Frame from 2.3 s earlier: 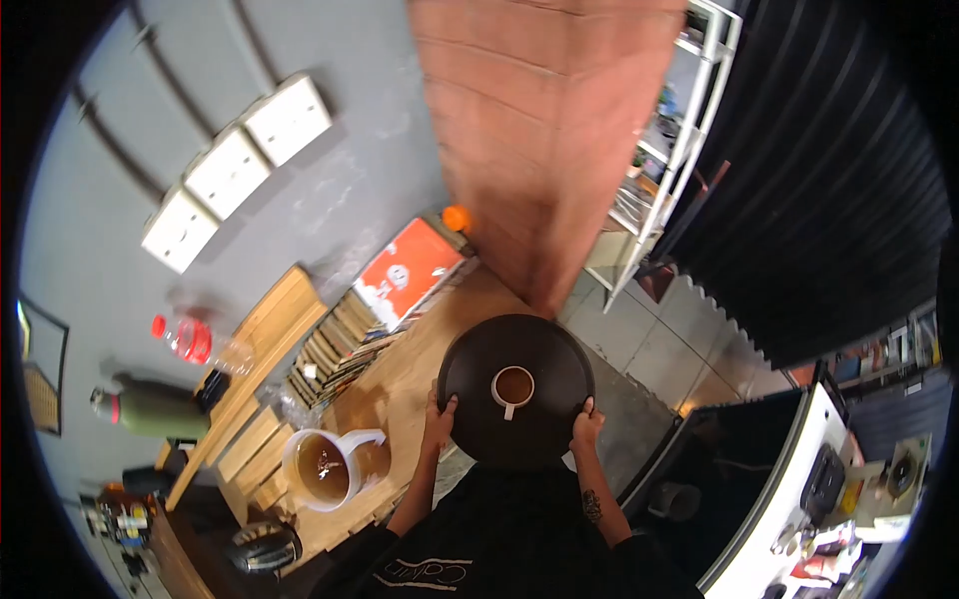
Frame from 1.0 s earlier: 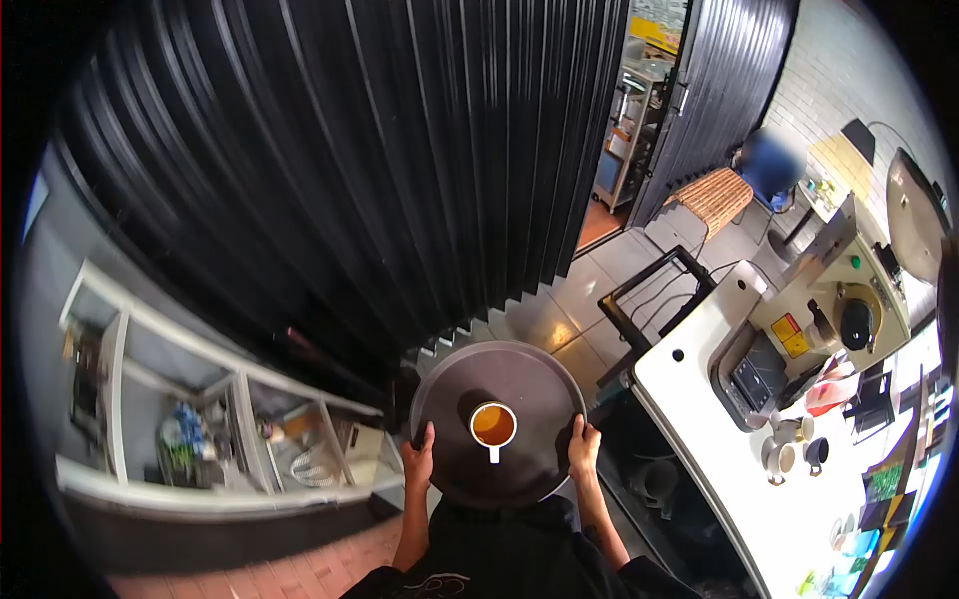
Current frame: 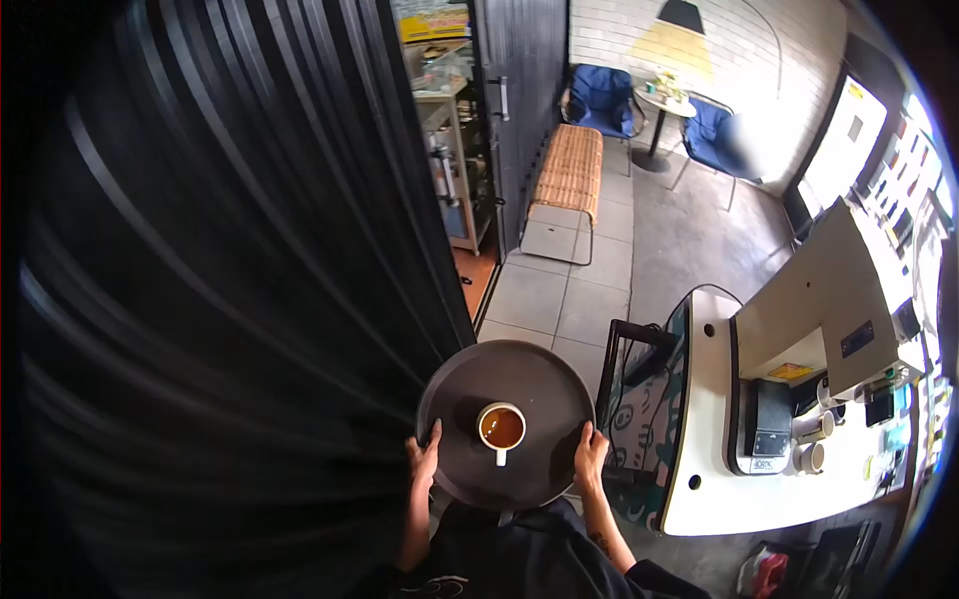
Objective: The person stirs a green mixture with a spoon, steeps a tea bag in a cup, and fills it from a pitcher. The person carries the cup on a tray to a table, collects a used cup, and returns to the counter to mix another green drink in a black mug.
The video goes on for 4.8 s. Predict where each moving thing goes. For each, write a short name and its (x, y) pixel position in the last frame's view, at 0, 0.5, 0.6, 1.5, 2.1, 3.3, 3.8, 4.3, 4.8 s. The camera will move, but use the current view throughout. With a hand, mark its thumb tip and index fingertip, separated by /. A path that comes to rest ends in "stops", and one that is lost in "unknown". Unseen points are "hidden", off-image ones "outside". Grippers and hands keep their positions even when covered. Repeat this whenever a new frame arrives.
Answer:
round dark serving tray: (505, 424) (563, 324) (574, 297) (669, 194) (734, 191) (820, 193) (846, 189) (855, 197) (855, 207)
short white tea cup: (502, 427) (556, 325) (568, 298) (665, 192) (731, 189) (819, 192) (847, 187) (856, 196) (855, 205)
left hand: (438, 423)/(418, 434) (513, 299)/(505, 311) (530, 266)/(521, 279) (643, 168)/(633, 175) (718, 166)/(709, 172) (809, 175)/(805, 179) (837, 170)/(832, 172) (847, 179)/(845, 183) (847, 183)/(845, 187)
right hand: (587, 421)/(583, 441) (628, 352)/(621, 363) (634, 331)/(628, 341) (704, 225)/(698, 231) (758, 220)/(752, 222) (836, 215)/(832, 214) (859, 208)/(856, 208) (868, 215)/(864, 217) (879, 216)/(879, 221)

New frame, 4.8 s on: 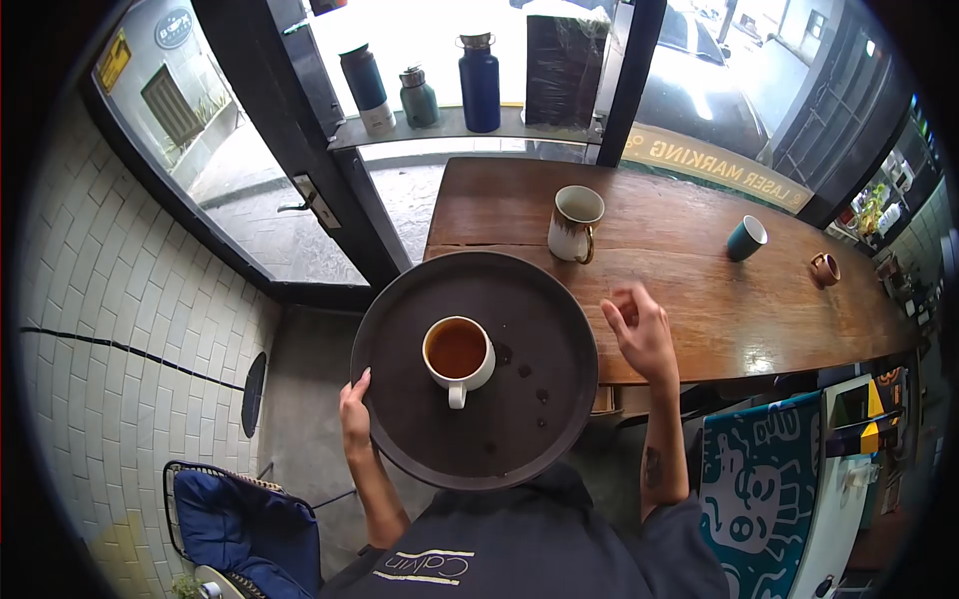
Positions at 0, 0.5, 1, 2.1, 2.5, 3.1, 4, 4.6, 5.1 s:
round dark serving tray: (474, 370) (486, 363) (498, 357) (499, 356) (499, 355) (499, 355) (499, 354) (493, 367) (490, 375)
short white tea cup: (458, 353) (473, 344) (487, 340) (493, 333) (520, 270) (467, 286) (466, 407) (553, 207) (559, 205)
tall white mug with gold handle: (575, 223) (572, 223) (659, 241) (668, 242) stops
left hand: (363, 372)/(370, 366) (377, 363)/(366, 361) (391, 357)/(373, 359) (392, 356)/(378, 354) unknown
right hand: (605, 306)/(614, 306) (556, 230)/(591, 192) (651, 244)/(673, 213) (507, 366)/(475, 300) (517, 302)/(519, 239) (467, 317)/(463, 264) (474, 437)/(459, 372) (539, 228)/(555, 186) (548, 221)/(576, 174)

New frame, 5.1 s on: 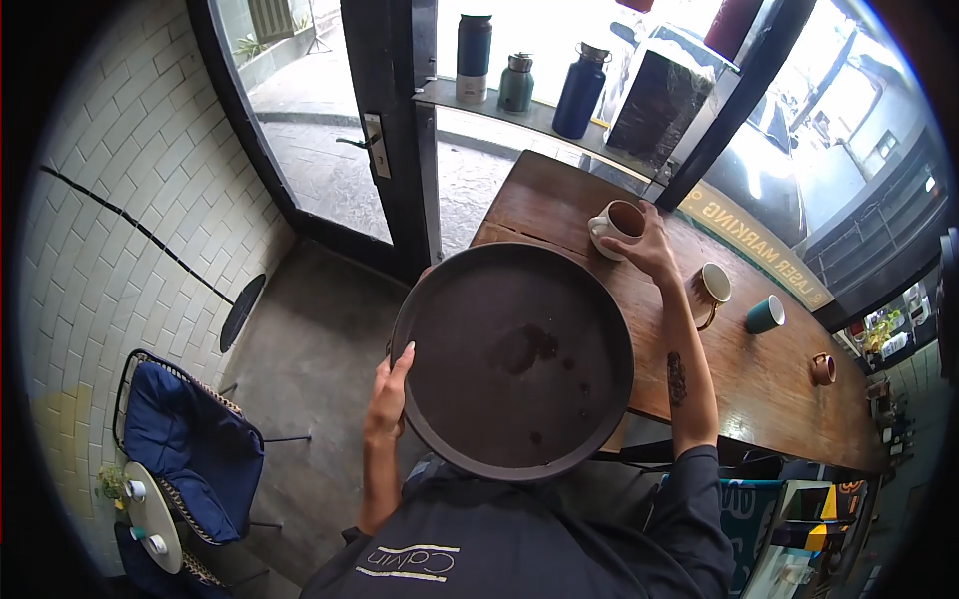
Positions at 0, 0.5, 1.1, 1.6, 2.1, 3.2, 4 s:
round dark serving tray: (511, 361) (518, 359) (536, 362) (522, 379) (419, 460) (444, 528) (465, 514)
tall white mug with gold handle: (707, 291) (707, 291) (702, 298) (623, 322) (455, 429) (451, 405) (476, 386)
left hand: (410, 349)/(422, 343) (408, 339)/(428, 335) (431, 362)/(452, 355) (421, 408)/(433, 398) (339, 513)/(347, 497) (416, 571)/(436, 569) (443, 560)/(457, 562)
right hand: (605, 238)/(641, 206) (712, 319)/(719, 314) (701, 312)/(693, 329) (627, 344)/(634, 367) (477, 449)/(510, 458) (462, 396)/(459, 404) (467, 383)/(474, 378)

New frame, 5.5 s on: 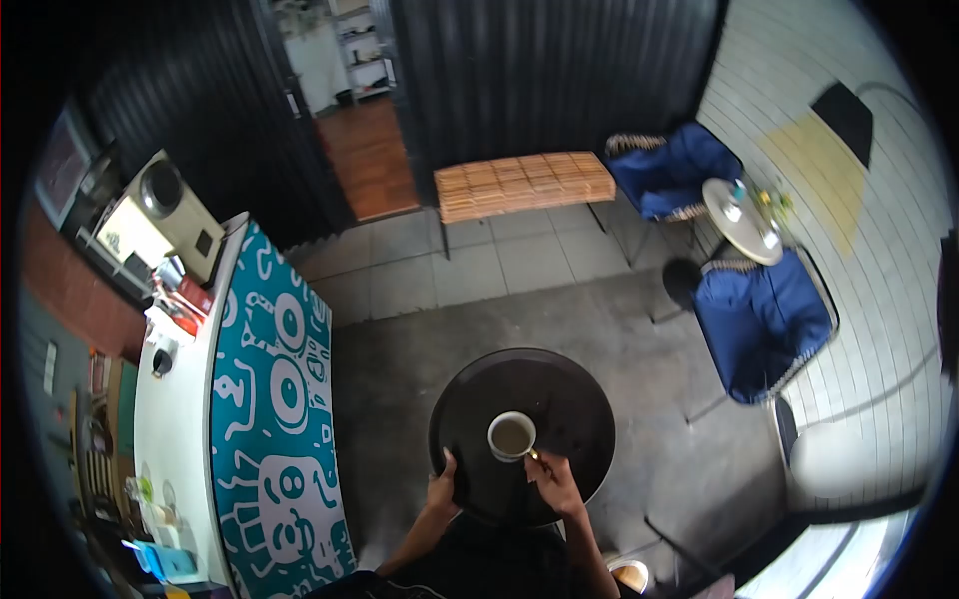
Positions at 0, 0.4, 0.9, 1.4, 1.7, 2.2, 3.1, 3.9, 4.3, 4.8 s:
round dark serving tray: (521, 436) (486, 357) (436, 266) (362, 193) (330, 184) (279, 171) (211, 194) (157, 250) (139, 288) (116, 351)
tall white mug with gold handle: (511, 437) (464, 339) (427, 265) (355, 187) (322, 179) (275, 164) (206, 185) (153, 243) (135, 282) (112, 348)
left hand: (448, 448)/(458, 448) (429, 382)/(433, 393) (393, 292)/(399, 301) (325, 205)/(332, 215) (296, 193)/(305, 203) (255, 181)/(261, 190) (196, 199)/(201, 201) (149, 255)/(153, 256) (135, 290)/(140, 291) (114, 353)/(120, 356)
right hand: (532, 461)/(531, 468) (492, 340)/(500, 345) (443, 221)/(445, 223) (400, 146)/(403, 153) (358, 144)/(360, 150) (297, 134)/(300, 138) (212, 167)/(216, 168) (153, 227)/(156, 227) (132, 270)/(135, 268) (107, 336)/(109, 334)

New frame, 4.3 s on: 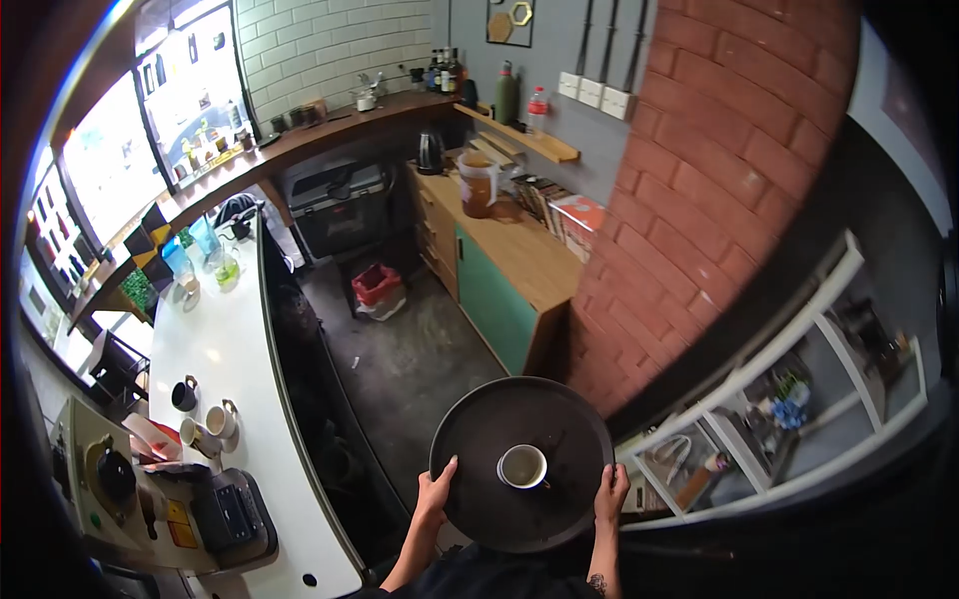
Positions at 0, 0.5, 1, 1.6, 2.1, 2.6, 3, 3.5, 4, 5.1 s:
round dark serving tray: (521, 464) (490, 313) (494, 282) (516, 263) (521, 267) (518, 254) (518, 254) (518, 254) hidden hidden
tall white mug with gold handle: (521, 467) (488, 303) (495, 268) (513, 255) (518, 244) (519, 247) (475, 227) (315, 282) (245, 331) (209, 378)
left hand: (454, 458)/(461, 466) (439, 309)/(442, 322) (456, 255)/(453, 268) (482, 241)/(476, 258) (483, 249)/(473, 261) (476, 243)/(471, 254) (416, 246)/(420, 258) (324, 292)/(303, 287) (255, 323)/(228, 333) (212, 398)/(198, 421)
right hand: (610, 464)/(607, 475) (557, 296)/(559, 306) (544, 290)/(548, 293) (557, 268)/(558, 273) (522, 254)/(527, 251) (521, 254)/(519, 261) (478, 236)/(481, 245) (331, 281)/(337, 286) (257, 321)/(262, 324) (215, 365)/(221, 365)

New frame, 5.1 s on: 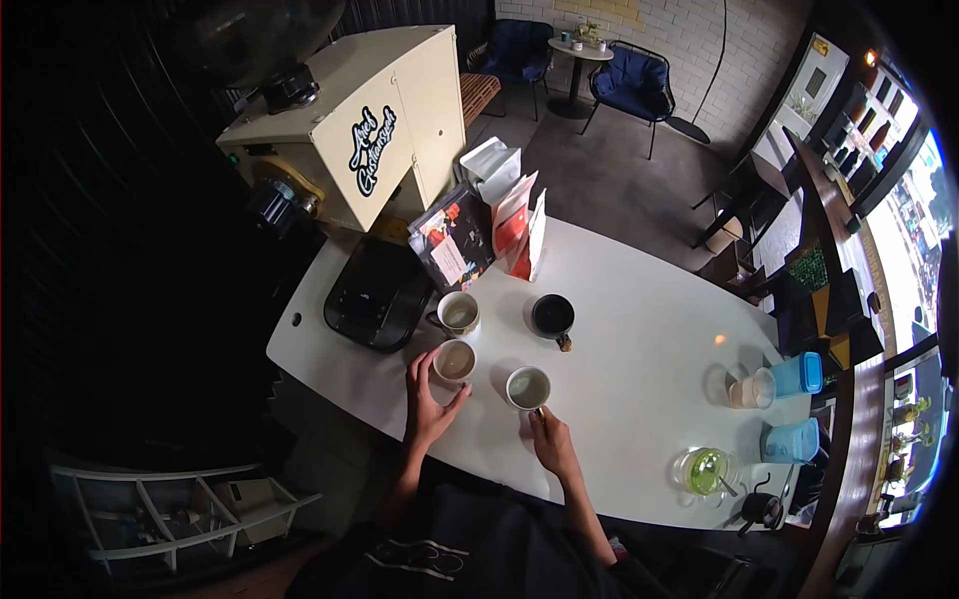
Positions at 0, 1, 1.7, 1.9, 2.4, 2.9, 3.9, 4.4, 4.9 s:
tall white mug with gold handle: (527, 389) (472, 372) (458, 361) stops
cream mug with brown handle: (454, 361) (436, 356) (426, 345) stops
black mug: (551, 316) (551, 316) (551, 316) (551, 316) (552, 320) (552, 333) (580, 401) (644, 427) (687, 453)
left hand: (467, 387)/(436, 349) (436, 373)/(428, 332) (421, 357)/(412, 331) (428, 360)/(419, 334) (420, 345)/(419, 343) (499, 374)/(506, 372) (570, 429)/(587, 376) (632, 450)/(654, 404) (685, 481)/(700, 426)
right hand: (534, 412)/(535, 418) (486, 401)/(486, 402) (526, 378)/(533, 369) (564, 367)/(574, 353) (559, 351)/(558, 348) (553, 361)/(545, 367) (628, 484)/(624, 478) (715, 516)/(727, 516) (720, 489)/(722, 494)

